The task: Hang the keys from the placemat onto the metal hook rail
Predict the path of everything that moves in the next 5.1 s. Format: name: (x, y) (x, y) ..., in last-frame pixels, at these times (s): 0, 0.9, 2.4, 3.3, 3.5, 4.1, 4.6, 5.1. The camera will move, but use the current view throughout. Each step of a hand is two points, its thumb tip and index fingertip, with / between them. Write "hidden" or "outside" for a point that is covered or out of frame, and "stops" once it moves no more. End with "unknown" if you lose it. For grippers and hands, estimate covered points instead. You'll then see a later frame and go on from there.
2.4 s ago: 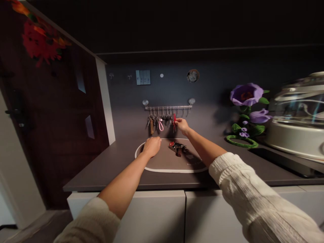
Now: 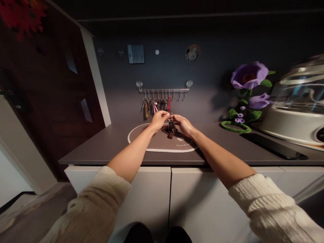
keys with black fob: (172, 124) (175, 122) (175, 102) (175, 108) stops
left hand: (169, 114)/(170, 115) (169, 114)/(170, 114) (165, 118)/(167, 120) (165, 119)/(166, 121) (166, 119)/(167, 121) (168, 125)/(171, 125) (169, 128)/(173, 129) (169, 127)/(169, 129)
right hand: (174, 116)/(169, 117) (172, 116)/(172, 117) (176, 97)/(176, 97) (176, 102)/(176, 106) (176, 105)/(176, 108) (179, 120)/(179, 119) (178, 127)/(178, 127) (179, 126)/(177, 126)

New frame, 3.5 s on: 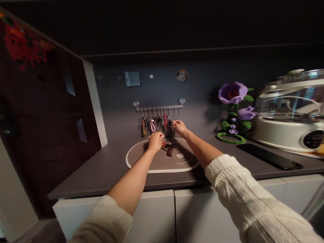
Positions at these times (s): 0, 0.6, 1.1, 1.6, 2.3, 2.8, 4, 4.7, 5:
keys with brown leather fob: (170, 150) (170, 150) (170, 150) (170, 150) (167, 148) (166, 146) (172, 141) (179, 124) (177, 121)
left hand: (163, 136)/(165, 137) (166, 141)/(168, 141) (167, 144)/(170, 144) (167, 144)/(167, 145) (166, 136)/(166, 137) (165, 130)/(165, 131) (166, 129)/(166, 133) (165, 135)/(164, 139) (164, 134)/(163, 139)
right hand: (172, 121)/(172, 123) (176, 136)/(176, 134) (175, 143)/(175, 143) (176, 141)/(174, 142) (176, 140)/(174, 141) (174, 133)/(171, 136) (177, 129)/(177, 131) (181, 115)/(181, 118) (178, 113)/(178, 115)

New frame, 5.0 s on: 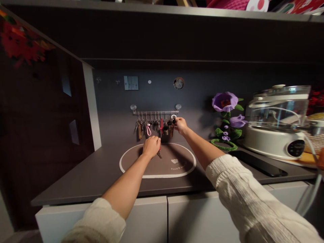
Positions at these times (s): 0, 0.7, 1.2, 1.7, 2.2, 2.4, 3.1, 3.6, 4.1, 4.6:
key with red tag: (159, 153) (159, 152) (158, 151) (158, 151) (157, 150) (157, 151) (159, 149) (161, 148) (161, 144) (162, 145)
left hand: (159, 139)/(159, 143) (157, 137)/(157, 141) (156, 136)/(156, 140) (154, 136)/(154, 140) (156, 144)/(156, 145) (158, 149)/(157, 149) (156, 145)/(157, 146) (157, 141)/(159, 142) (159, 139)/(160, 139) (161, 140)/(161, 140)
right hand: (174, 118)/(174, 120) (172, 118)/(172, 120) (173, 120)/(172, 123) (176, 124)/(175, 123) (168, 143)/(168, 142) (165, 150)/(165, 150) (165, 148)/(164, 149) (163, 144)/(163, 142) (163, 142)/(163, 142) (163, 141)/(164, 142)

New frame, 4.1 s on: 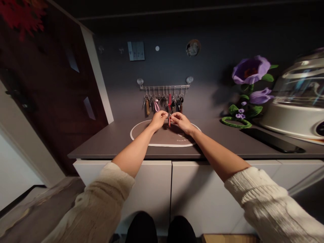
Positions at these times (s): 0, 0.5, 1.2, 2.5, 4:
key with red tag: (169, 119) (171, 121) (180, 114) (187, 102) (183, 99)
left hand: (167, 114)/(168, 115) (169, 115)/(170, 116) (167, 119)/(168, 122) (168, 121)/(169, 124) (150, 122)/(138, 107)
right hand: (171, 117)/(171, 118) (171, 117)/(172, 118) (182, 109)/(184, 111) (187, 97)/(188, 97) (177, 120)/(182, 106)

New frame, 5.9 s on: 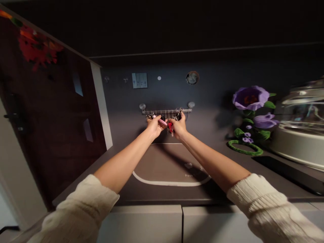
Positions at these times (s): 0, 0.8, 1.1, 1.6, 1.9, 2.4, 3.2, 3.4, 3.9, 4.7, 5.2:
keys with red strap: (171, 127) (165, 161) stops
keys with brown leather fob: (178, 117) (179, 156) (179, 160) (179, 160) (179, 160) hidden hidden hidden hidden hidden hidden
keys with tan strap: (151, 117) (144, 160) (143, 162) (143, 162) (143, 162) (152, 153) (157, 153) (157, 151) (156, 146) (161, 147) (156, 152)
keys with pink loop: (163, 123) (153, 162) stops
left hand: (161, 116)/(159, 116) (156, 147)/(155, 142) (151, 113)/(149, 127) (144, 136)/(142, 154) (151, 131)/(148, 145) (157, 147)/(157, 148) (156, 148)/(155, 151) (155, 144)/(154, 148) (152, 138)/(152, 142) (156, 141)/(156, 146) (157, 141)/(159, 141)
right hand: (169, 119)/(178, 111) (177, 153)/(177, 149) (176, 113)/(177, 130) (189, 134)/(192, 153) (177, 131)/(178, 143) (164, 145)/(163, 144) (164, 148)/(162, 149) (164, 148)/(161, 148) (161, 145)/(159, 144) (163, 139)/(162, 139) (159, 142)/(160, 139)

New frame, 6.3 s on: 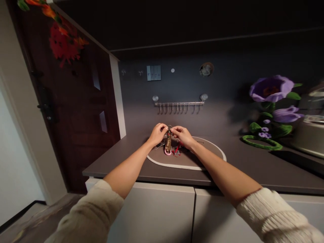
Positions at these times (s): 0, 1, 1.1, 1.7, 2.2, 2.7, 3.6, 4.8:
keys with tan strap: (169, 140) (161, 118) (160, 118) (161, 120) stops
keys with pink loop: (168, 151) (168, 151) (168, 151) (168, 151) (168, 151) (168, 151) (167, 149) (167, 142)
left hand: (167, 127)/(168, 129) (148, 124)/(150, 125) (148, 125)/(150, 125) (148, 125)/(150, 126) (155, 127)/(156, 128) (161, 136)/(162, 136) (164, 139)/(164, 141) (164, 128)/(165, 130)
right hand: (170, 130)/(171, 131) (162, 110)/(161, 111) (161, 110)/(160, 111) (162, 113)/(162, 115) (165, 116)/(165, 116) (171, 129)/(170, 129) (172, 140)/(169, 140) (167, 132)/(168, 133)

